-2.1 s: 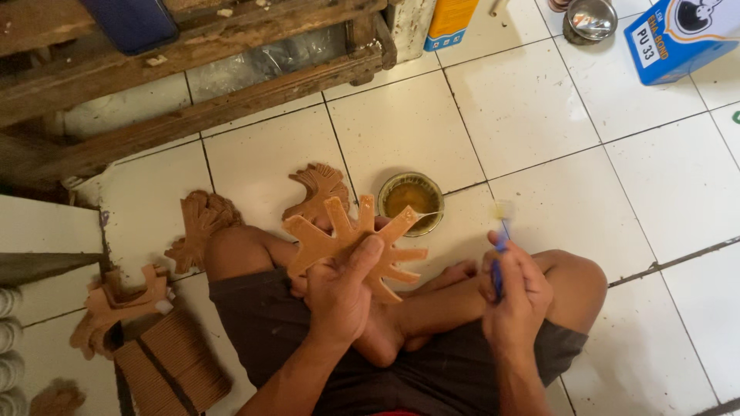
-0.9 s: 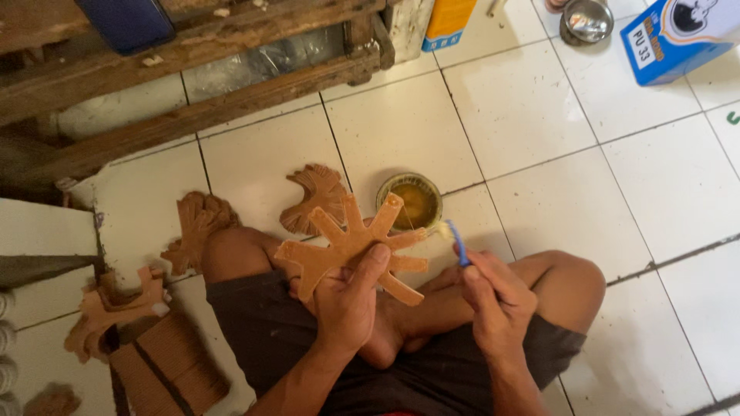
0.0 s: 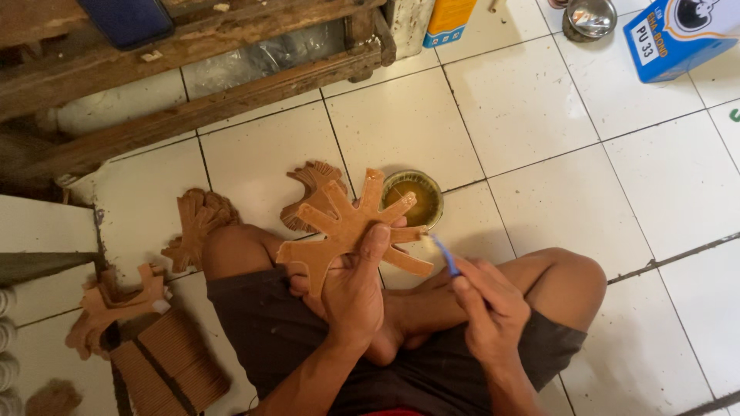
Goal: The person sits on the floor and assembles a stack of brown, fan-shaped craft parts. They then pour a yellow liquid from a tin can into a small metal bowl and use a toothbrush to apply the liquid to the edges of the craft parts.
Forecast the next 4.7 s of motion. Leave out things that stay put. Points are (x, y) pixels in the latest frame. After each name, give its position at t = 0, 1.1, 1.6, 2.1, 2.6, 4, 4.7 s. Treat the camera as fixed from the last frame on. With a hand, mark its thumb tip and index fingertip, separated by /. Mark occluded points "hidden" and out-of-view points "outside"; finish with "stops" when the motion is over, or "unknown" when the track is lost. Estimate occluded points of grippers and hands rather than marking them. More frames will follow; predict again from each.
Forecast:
blue toothbrush: (451, 265) (425, 208) (503, 242) (446, 256) (504, 226) (566, 189) (560, 190)
brown fan-shaped cutout: (351, 229) (288, 213) (335, 211) (348, 219) (353, 218) (567, 69) (569, 64)
left hand: (377, 231)/(387, 217) (310, 216)/(312, 210) (362, 214)/(375, 212) (382, 225)/(394, 221) (385, 229)/(394, 226) (544, 105)/(554, 86) (553, 92)/(563, 70)
right hand: (460, 273)/(455, 253) (427, 217)/(425, 208) (514, 259)/(514, 245) (456, 266)/(454, 246) (510, 238)/(503, 225) (577, 188)/(563, 180) (571, 190)/(555, 183)

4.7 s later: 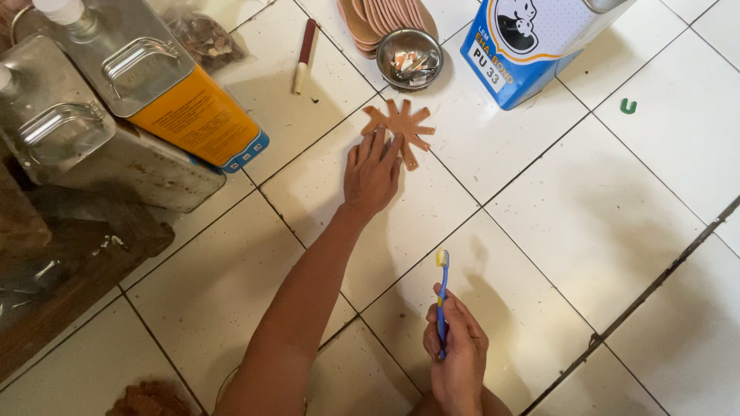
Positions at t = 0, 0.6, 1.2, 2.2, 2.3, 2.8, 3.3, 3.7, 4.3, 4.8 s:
blue toothbrush: (442, 303) (442, 302) (439, 303) (440, 304) (440, 304) (403, 303) (298, 386) outside outside outside
brown fan-shaped cutout: (401, 125) (407, 123) (407, 123) (411, 114) (411, 113) (407, 119) stops
small shiny steel bowl: (409, 59) (409, 59) (342, 68) (317, 76) stops
left hand: (400, 159)/(400, 130) (398, 94)/(385, 84) (334, 85)/(332, 84) (409, 142)/(411, 122) (409, 141)/(412, 122) (322, 249)/(320, 233) outside outside outside outside
right hand: (453, 304)/(436, 289) (452, 305)/(436, 289) (450, 306)/(434, 291) (451, 307)/(435, 293) (451, 307)/(435, 293) (412, 309)/(401, 296) (308, 401)/(303, 379) outside outside outside

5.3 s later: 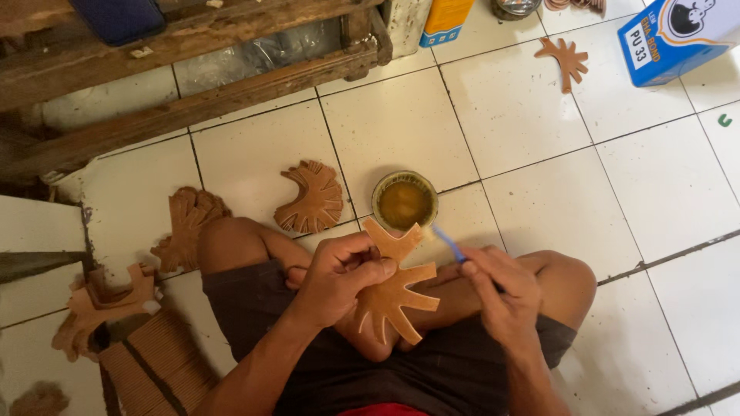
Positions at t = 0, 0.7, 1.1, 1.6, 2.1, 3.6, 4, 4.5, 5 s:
blue toothbrush: (459, 254) (451, 253) (410, 204) (525, 221) (463, 251) (470, 262) (476, 258) (469, 252) (462, 227)
brown fan-shaped cutout: (390, 284) (387, 296) (345, 258) (370, 237) (389, 258) (386, 257) (369, 239) stops
left hand: (390, 268)/(383, 273) (387, 275)/(389, 273) (341, 261)/(348, 245) (374, 253)/(380, 240) (398, 270)/(410, 242) (397, 265)/(408, 242) (388, 243)/(392, 225) (389, 236)/(384, 216) (379, 237)/(380, 219)
right hand: (467, 266)/(463, 249) (463, 260)/(454, 244) (419, 210)/(417, 202) (529, 238)/(527, 223) (467, 261)/(463, 242) (480, 267)/(474, 250) (490, 265)/(483, 251) (470, 264)/(467, 246) (469, 246)/(464, 232)

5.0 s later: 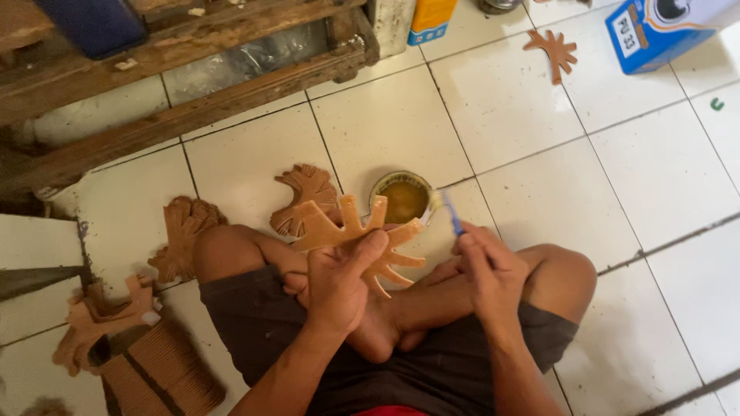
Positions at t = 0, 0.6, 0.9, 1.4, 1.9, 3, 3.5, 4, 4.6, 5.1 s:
blue toothbrush: (456, 224) (428, 209) (523, 216) (444, 234) (455, 224) (440, 233) (448, 223) (507, 219) (441, 238) (441, 231)
brown fan-shaped cutout: (360, 238) (320, 236) (340, 226) (357, 228) (359, 227) (350, 218) (354, 218) (341, 206) (340, 200) (340, 199)
left hand: (371, 238)/(371, 220) (315, 239)/(304, 217) (343, 229)/(353, 218) (359, 233)/(376, 218) (360, 233)/(373, 213) (373, 227)/(380, 219) (375, 228)/(381, 214) (369, 218)/(374, 214) (367, 211)/(373, 197) (365, 212)/(369, 197)
right hand: (463, 242)/(458, 229) (441, 222)/(439, 212) (526, 237)/(524, 223) (455, 252)/(452, 234) (468, 247)/(463, 228) (450, 255)/(447, 236) (462, 247)/(454, 232) (493, 235)/(484, 217) (444, 251)/(442, 231) (451, 253)/(446, 237)

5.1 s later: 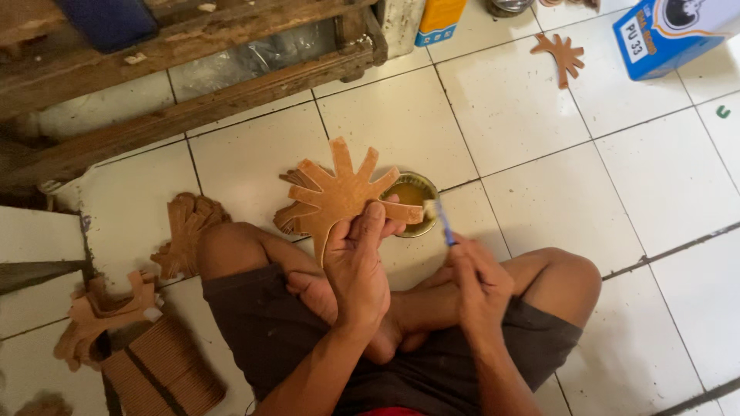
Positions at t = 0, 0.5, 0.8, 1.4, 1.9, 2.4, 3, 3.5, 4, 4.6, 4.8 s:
blue toothbrush: (447, 232) (509, 231) (564, 201) (582, 190) (567, 185) (517, 179) (437, 195) (424, 210) (515, 237) (439, 256) (445, 263)
brown fan-shaped cutout: (346, 199) (352, 199) (387, 186) (494, 127) (459, 122) stops
brown fan-shaped cutout: hidden hidden hidden hidden hidden hidden hidden (283, 199) (382, 271) (376, 289) (376, 292)
stack of brown fan-shaped cutouts: (191, 226) (191, 226) (191, 226) (191, 226) (191, 226) (197, 212) (212, 185) (213, 198) stops
left hand: (373, 211)/(377, 197) (381, 213)/(384, 204) (402, 197)/(409, 200) (509, 128)/(507, 128) (390, 142)/(387, 134) (199, 230)/(180, 227) (223, 190)/(200, 181) (279, 195)/(281, 193) (388, 247)/(394, 228) (383, 267)/(395, 239) (386, 271)/(396, 242)
right hand: (457, 255)/(452, 238) (512, 238)/(504, 220) (570, 205)/(560, 194) (592, 190)/(577, 184) (571, 185)/(561, 180) (519, 181)/(514, 181) (444, 203)/(439, 195) (434, 220)/(432, 212) (524, 252)/(525, 233) (451, 266)/(448, 249) (454, 270)/(453, 254)

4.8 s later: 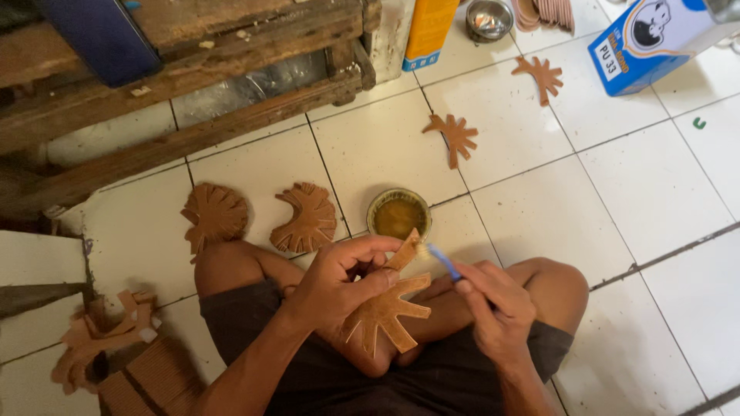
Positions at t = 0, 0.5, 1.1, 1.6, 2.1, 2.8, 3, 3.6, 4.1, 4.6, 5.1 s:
blue toothbrush: (451, 269) (448, 278) (450, 272) (457, 280) (476, 261) (448, 280) (450, 280) (406, 226) (521, 236) (461, 260) (446, 259)
brown fan-shaped cutout: (383, 300) (384, 310) (384, 317) (396, 299) (391, 300) (389, 304) (381, 299) (352, 288) (374, 271) (379, 278) (381, 284)
left hand: (392, 279)/(400, 249) (393, 288)/(402, 256) (394, 295)/(405, 267) (401, 291)/(408, 267) (400, 296)/(408, 271) (398, 297)/(407, 273) (391, 293)/(399, 266) (345, 283)/(354, 269) (381, 275)/(388, 262) (387, 283)/(399, 256) (384, 287)/(397, 260)
right hand: (461, 276)/(459, 259) (462, 282)/(459, 265) (468, 280)/(464, 261) (471, 291)/(465, 273) (479, 277)/(473, 259) (468, 283)/(459, 270) (466, 279)/(454, 270) (417, 237)/(414, 226) (527, 248)/(523, 236) (466, 270)/(459, 256) (460, 275)/(452, 259)

